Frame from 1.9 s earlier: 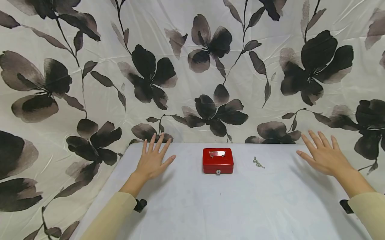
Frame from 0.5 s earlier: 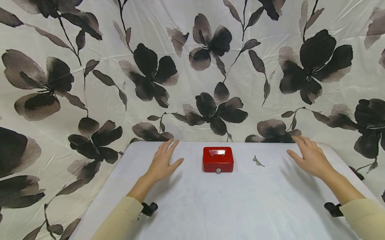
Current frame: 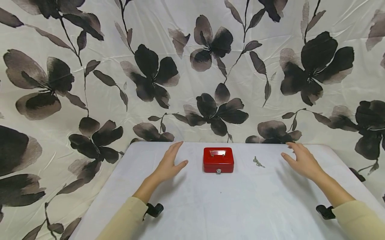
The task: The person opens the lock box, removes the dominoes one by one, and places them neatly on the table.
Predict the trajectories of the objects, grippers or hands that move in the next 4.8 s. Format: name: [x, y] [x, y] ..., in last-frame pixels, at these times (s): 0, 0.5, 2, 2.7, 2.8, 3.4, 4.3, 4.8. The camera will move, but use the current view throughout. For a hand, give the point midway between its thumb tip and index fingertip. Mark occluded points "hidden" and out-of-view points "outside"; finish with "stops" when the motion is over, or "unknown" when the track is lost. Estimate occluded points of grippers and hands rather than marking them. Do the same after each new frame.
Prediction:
left hand: [180, 151] [182, 150] [192, 157] [195, 156] [196, 156] [197, 157] [201, 157] [202, 157]
right hand: [277, 148] [268, 151] [255, 158] [250, 159] stops

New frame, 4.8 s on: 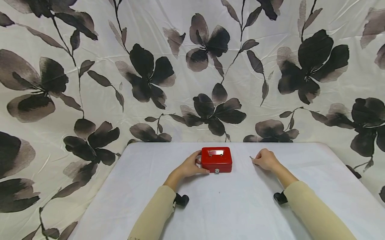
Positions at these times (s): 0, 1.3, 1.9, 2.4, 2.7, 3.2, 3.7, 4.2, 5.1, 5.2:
small silver keys on a ring: [252, 159] [253, 160] [253, 160] [253, 160] [254, 159] [251, 162] [246, 162] [243, 163] [237, 165] [236, 165]
right hand: [248, 161] [249, 162] [249, 162] [249, 162] [249, 161] [244, 160] [239, 160] [236, 161] [230, 165] [230, 165]

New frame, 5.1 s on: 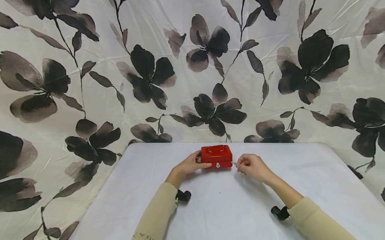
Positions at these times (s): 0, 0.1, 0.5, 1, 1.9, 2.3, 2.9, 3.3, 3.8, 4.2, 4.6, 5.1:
small silver keys on a ring: [237, 165] [236, 165] [234, 168] [231, 169] [226, 170] [223, 169] [222, 167] [220, 167] stops
right hand: [231, 165] [231, 165] [229, 168] [226, 171] [222, 172] [219, 171] [218, 169] [217, 169] [216, 169] stops

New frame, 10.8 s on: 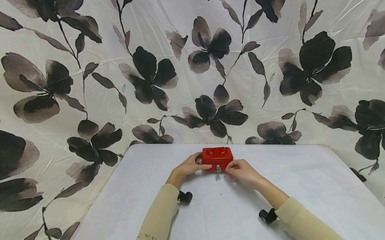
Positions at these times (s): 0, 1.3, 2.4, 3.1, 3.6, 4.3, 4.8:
right hand: [220, 169] [223, 154] [222, 156] [222, 158] stops

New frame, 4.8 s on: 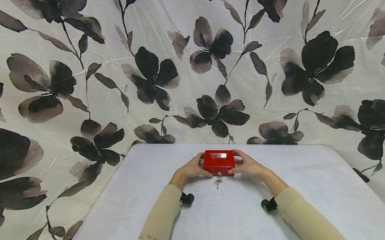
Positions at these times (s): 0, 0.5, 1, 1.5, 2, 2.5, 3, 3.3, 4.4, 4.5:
right hand: [223, 159] [223, 159] [223, 160] [223, 159] [223, 158] [223, 156] [223, 156] [224, 153] [223, 146] [224, 146]

